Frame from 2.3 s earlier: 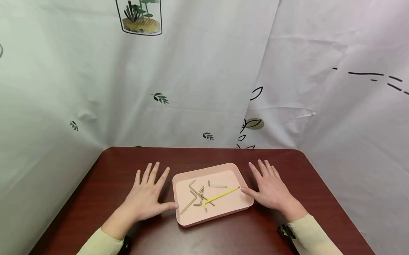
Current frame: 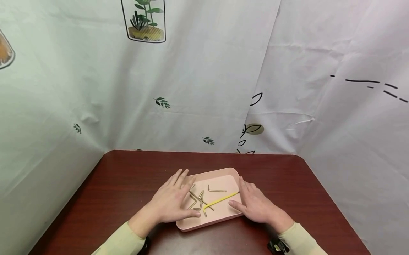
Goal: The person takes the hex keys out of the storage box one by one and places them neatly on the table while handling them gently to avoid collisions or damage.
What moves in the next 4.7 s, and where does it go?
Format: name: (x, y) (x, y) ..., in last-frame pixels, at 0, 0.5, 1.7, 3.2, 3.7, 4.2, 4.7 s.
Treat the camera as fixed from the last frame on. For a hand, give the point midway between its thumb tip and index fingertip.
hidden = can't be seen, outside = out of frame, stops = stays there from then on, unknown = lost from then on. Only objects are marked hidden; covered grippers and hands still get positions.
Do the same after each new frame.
left hand: (194, 197) (202, 197) (207, 203) (214, 205) (217, 200) stops

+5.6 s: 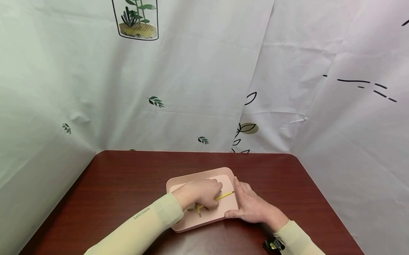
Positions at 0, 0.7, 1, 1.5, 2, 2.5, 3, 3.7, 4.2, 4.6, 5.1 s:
long yellow hex key: (216, 200) (216, 200) (216, 200) (217, 200) (217, 200) (215, 198) (213, 194) (208, 184) (200, 182) (195, 179) (187, 177)
left hand: (213, 202) (213, 201) (213, 203) (214, 203) (215, 203) (214, 201) (210, 199) (207, 187) (201, 182) (194, 180) (186, 179)

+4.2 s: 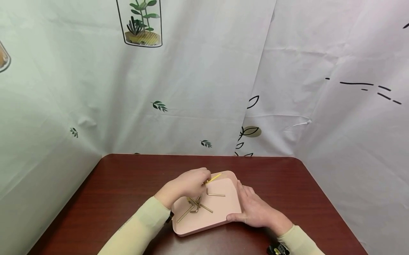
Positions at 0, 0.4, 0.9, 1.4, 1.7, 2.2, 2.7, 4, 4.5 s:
long yellow hex key: (203, 185) (198, 182) (190, 180) (180, 179) (174, 179) (163, 181) (155, 183) (132, 184) (127, 183)
left hand: (204, 186) (197, 183) (189, 182) (179, 180) (173, 180) (161, 181) (153, 183) (130, 184) (124, 183)

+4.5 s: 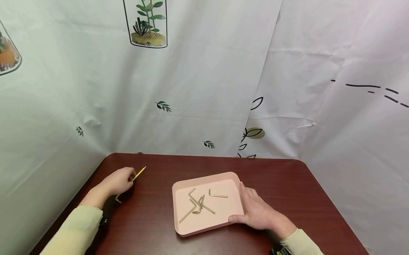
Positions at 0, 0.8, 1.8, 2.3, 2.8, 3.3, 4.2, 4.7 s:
long yellow hex key: (130, 182) (126, 183) (122, 181) stops
left hand: (128, 182) (123, 182) (118, 180) (116, 179) (117, 180) (117, 181) (119, 180) (120, 178)

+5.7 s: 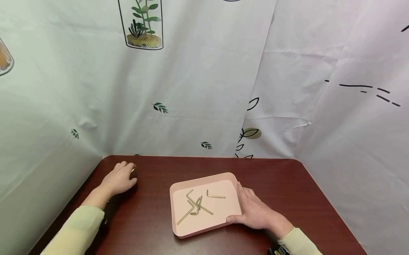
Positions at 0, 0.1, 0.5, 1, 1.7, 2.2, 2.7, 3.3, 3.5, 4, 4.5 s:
left hand: (130, 175) (131, 175) (138, 174) (148, 174) (159, 174) (166, 175) (171, 177) (180, 182) (184, 184) (191, 186) (199, 188)

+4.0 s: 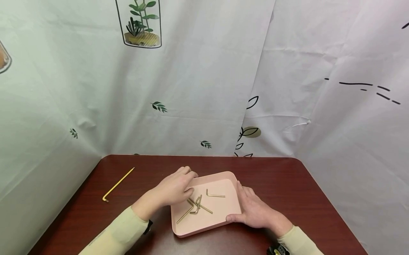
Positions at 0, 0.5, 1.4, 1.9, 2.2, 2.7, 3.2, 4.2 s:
left hand: (191, 185) (199, 187) (209, 192) (212, 194) (212, 195) (214, 198) stops

